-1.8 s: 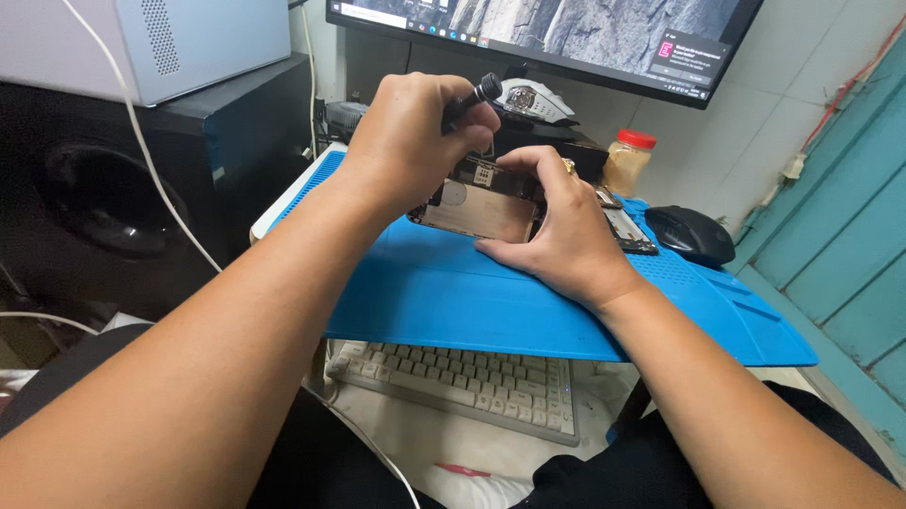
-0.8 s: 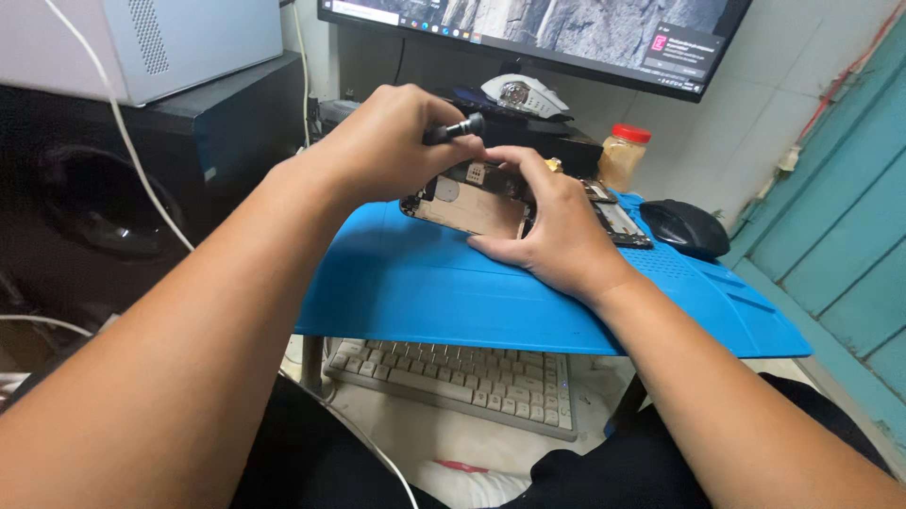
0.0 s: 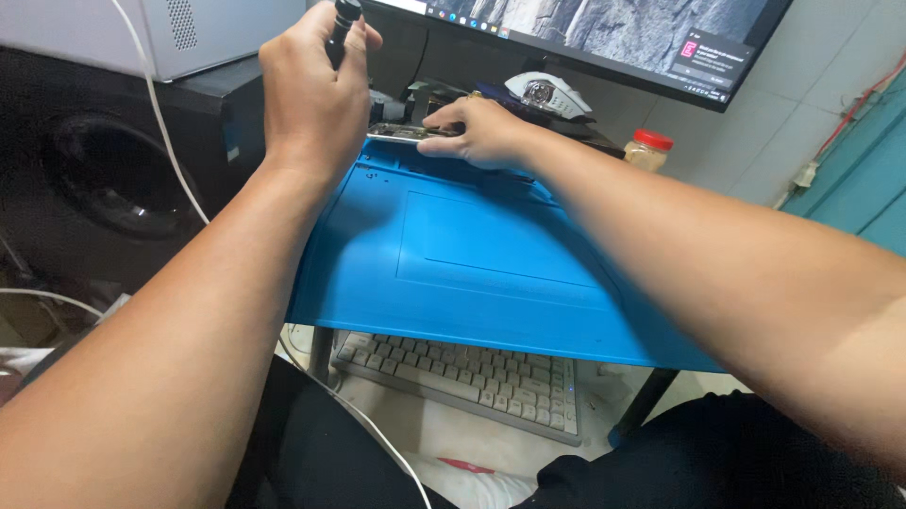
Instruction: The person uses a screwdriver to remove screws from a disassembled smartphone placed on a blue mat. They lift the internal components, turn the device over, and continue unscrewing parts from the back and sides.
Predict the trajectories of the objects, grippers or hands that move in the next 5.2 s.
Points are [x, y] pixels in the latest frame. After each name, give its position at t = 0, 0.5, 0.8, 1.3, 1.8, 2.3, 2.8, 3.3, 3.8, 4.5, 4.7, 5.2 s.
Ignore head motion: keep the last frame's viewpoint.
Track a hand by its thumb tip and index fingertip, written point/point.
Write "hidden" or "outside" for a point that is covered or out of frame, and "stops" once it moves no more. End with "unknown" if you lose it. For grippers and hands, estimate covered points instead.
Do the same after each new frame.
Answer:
black precision screwdriver: [338, 37] [348, 42] [364, 58] [378, 68] [432, 100] [488, 151] [434, 133] [441, 149] [466, 177] [468, 183] [467, 185] [454, 189]
opened silver-edged phone housing: [403, 134] [425, 154] stops
black phone frame with flex cable: hidden hidden [621, 228] [606, 221] [558, 256] [558, 256] [558, 256] [548, 252] stops
small phone motherboard: hidden hidden [585, 190] [567, 182] [518, 237] [536, 211] [486, 192] [492, 207] [509, 233] stops
left hand: [358, 21]/[376, 48] [372, 27]/[388, 50] [388, 42]/[404, 68] [406, 56]/[419, 87] [486, 105]/[451, 120] [531, 228]/[529, 182] [472, 194]/[465, 174] [474, 211]/[469, 193] [489, 239]/[488, 215] [493, 245]/[496, 208] [496, 249]/[488, 213] [491, 247]/[490, 229]
right hand: [418, 149]/[422, 124] [522, 152]/[539, 125] [572, 205]/[610, 203] [557, 210]/[582, 159] [538, 270]/[522, 210] [546, 246]/[544, 149] [550, 242]/[547, 181] [549, 276]/[514, 258] [545, 281]/[509, 273] [548, 284]/[508, 271] stops

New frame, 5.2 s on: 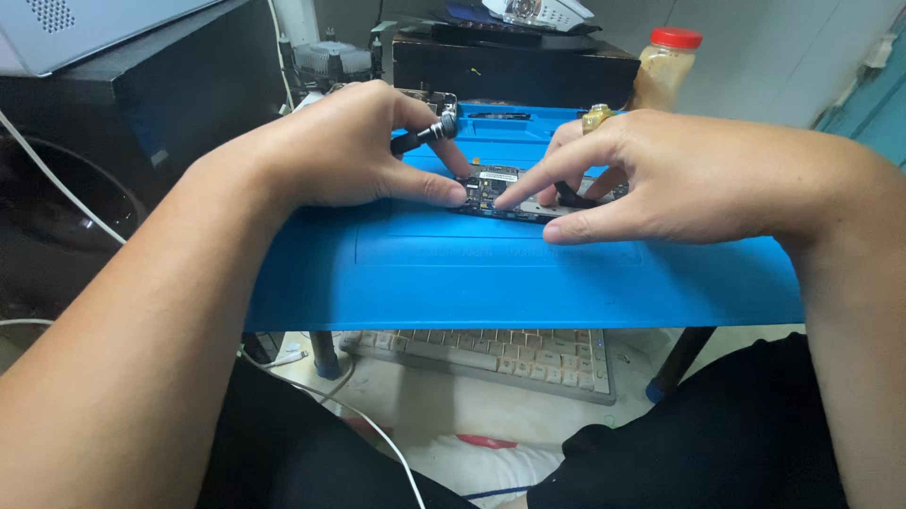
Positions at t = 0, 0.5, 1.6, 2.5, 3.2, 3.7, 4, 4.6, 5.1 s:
black precision screwdriver: [415, 139] [414, 138] [355, 48] [422, 94] [407, 64] [396, 43] [405, 69] [415, 62] [413, 64]
black phone frame with flex cable: [541, 199] [539, 188] [529, 194] [556, 158] [578, 104] [542, 121] [540, 134] [553, 96] [547, 97]
small phone motherboard: [490, 188] [484, 188] [483, 190] [513, 134] [548, 40] [496, 83] [492, 110] [515, 54] [507, 54]
left hand: [467, 203]/[470, 180] [449, 174]/[453, 172] [394, 43]/[411, 69] [479, 145]/[462, 167] [514, 26]/[501, 3] [462, 73]/[446, 93] [456, 102]/[440, 136] [492, 86]/[470, 88] [492, 87]/[461, 89]
right hand: [537, 238]/[495, 219] [504, 208]/[481, 187] [480, 212]/[457, 209] [510, 192]/[507, 67] outside [498, 176]/[510, 59] [516, 169]/[504, 102] [520, 122]/[537, 45] [511, 119]/[526, 43]

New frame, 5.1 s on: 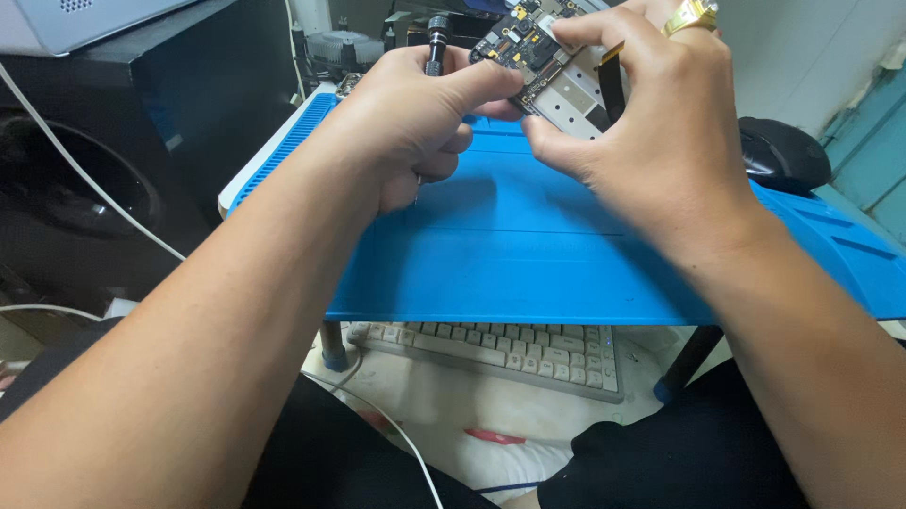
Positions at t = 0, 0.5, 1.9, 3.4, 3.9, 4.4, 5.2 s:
black precision screwdriver: [436, 55] [434, 53] [409, 32] [473, 46] [476, 49] [486, 51] [464, 57]
black phone frame with flex cable: [572, 92] [576, 89] [543, 118] [550, 144] [553, 144] [554, 152] [547, 145]
small phone motherboard: [532, 47] [533, 42] [524, 35] [561, 55] [565, 55] [564, 65] [537, 55]
left hand: [516, 80]/[483, 82] [527, 54]/[464, 75] [483, 61]/[463, 55] [558, 81]/[541, 48] [555, 80]/[538, 63] [557, 90]/[549, 57] [538, 78]/[509, 74]
right hand: [533, 113]/[552, 35] [535, 108]/[558, 36] outside/[584, 0] [624, 43]/[590, 52] [626, 44]/[584, 56] [626, 49]/[595, 73] [578, 48]/[548, 81]

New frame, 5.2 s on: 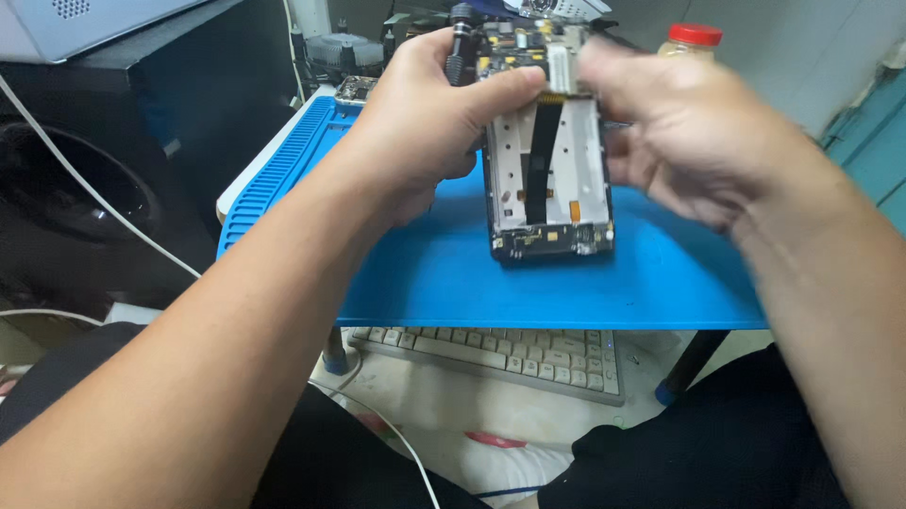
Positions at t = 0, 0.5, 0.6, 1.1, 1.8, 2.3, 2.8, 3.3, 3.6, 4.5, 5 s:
black precision screwdriver: [462, 59] [453, 68] [439, 45] [509, 48] [513, 76] [517, 78] [516, 76] [528, 81] [535, 78] stops
black phone frame with flex cable: [546, 147] [563, 127] [563, 115] [567, 123] [562, 129] [563, 128] [562, 126] [565, 135] stops
small phone motherboard: [535, 57] [559, 55] [579, 54] [612, 65] [616, 95] [614, 94] [616, 88] [621, 90] [622, 86] stops
left hand: [537, 80]/[508, 76] [523, 78]/[502, 93] [512, 45]/[495, 52] [557, 105]/[549, 78] [531, 118]/[555, 99] [533, 107]/[549, 101] [537, 105]/[550, 98] [565, 110]/[554, 106] [562, 105]/[558, 102] [561, 102]/[561, 97] [572, 105]/[561, 96]
right hand: [576, 50]/[547, 83] [588, 82]/[563, 83] [596, 79]/[571, 63] [597, 89]/[595, 65] [614, 115]/[622, 43] [606, 108]/[624, 37] [604, 102]/[627, 34] [592, 112]/[623, 43] [589, 112]/[624, 37] [593, 108]/[626, 34] [596, 106]/[627, 34]

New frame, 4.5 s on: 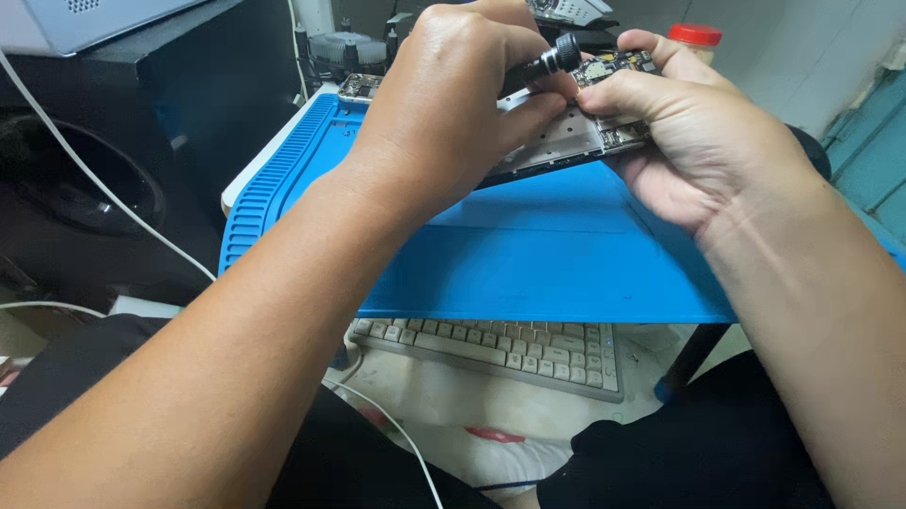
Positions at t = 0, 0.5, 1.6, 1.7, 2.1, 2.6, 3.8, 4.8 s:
black precision screwdriver: [528, 72] [532, 72] [468, 75] [469, 77] [468, 80] [466, 85] [477, 91] [286, 50]
black phone frame with flex cable: [562, 131] [565, 129] [538, 147] [538, 149] [537, 148] [529, 154] [546, 154] [567, 202]
small phone motherboard: [616, 82] [621, 80] [598, 86] [599, 87] [592, 93] [588, 97] [597, 97] [512, 169]
left hand: [557, 99]/[558, 94] [568, 102]/[557, 93] [555, 107]/[470, 134] [555, 111]/[471, 135] [556, 109]/[473, 136] [550, 118]/[472, 135] [541, 114]/[486, 143] [295, 39]/[293, 35]
right hand: [590, 105]/[622, 33] [592, 104]/[623, 33] [571, 105]/[594, 36] [573, 106]/[594, 37] [585, 98]/[589, 36] [574, 113]/[585, 40] [580, 118]/[589, 53] [526, 204]/[536, 109]

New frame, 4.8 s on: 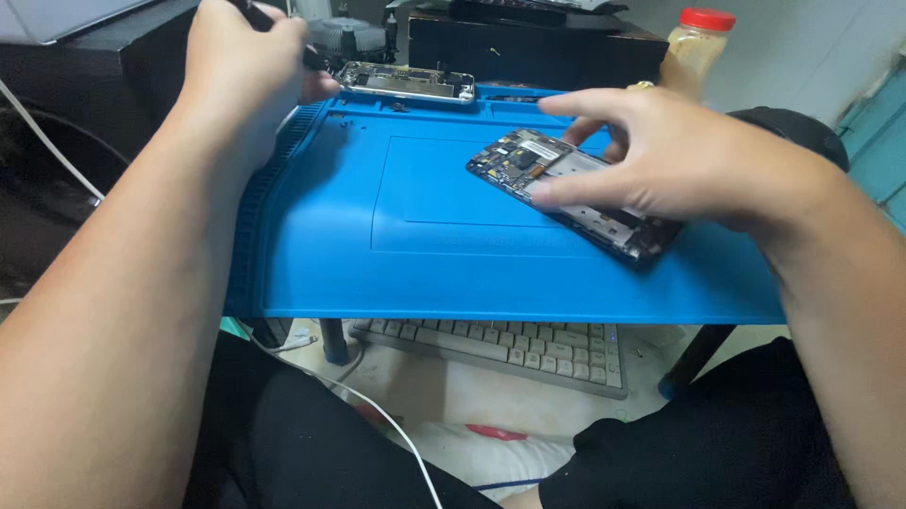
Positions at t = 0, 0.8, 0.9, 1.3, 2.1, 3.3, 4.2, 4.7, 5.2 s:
black precision screwdriver: [283, 35] [309, 25] [345, 29] [445, 66] [457, 59] [445, 57] [460, 73] stops
black phone frame with flex cable: [576, 195] [532, 173] stops
small phone motherboard: [520, 161] [474, 174] stops
left hand: [292, 24]/[290, 20] [343, 16]/[324, 19] [384, 15]/[363, 21] [472, 46]/[464, 73] [484, 41]/[469, 38] [476, 57]/[437, 39] [464, 24]/outside [458, 4]/outside [476, 6]/[454, 44]
right hand: [533, 198]/[543, 97] [518, 171]/[491, 110] [502, 147]/[495, 108] [500, 143]/[508, 139] [501, 148]/[511, 153] [472, 189]/[469, 164] stops

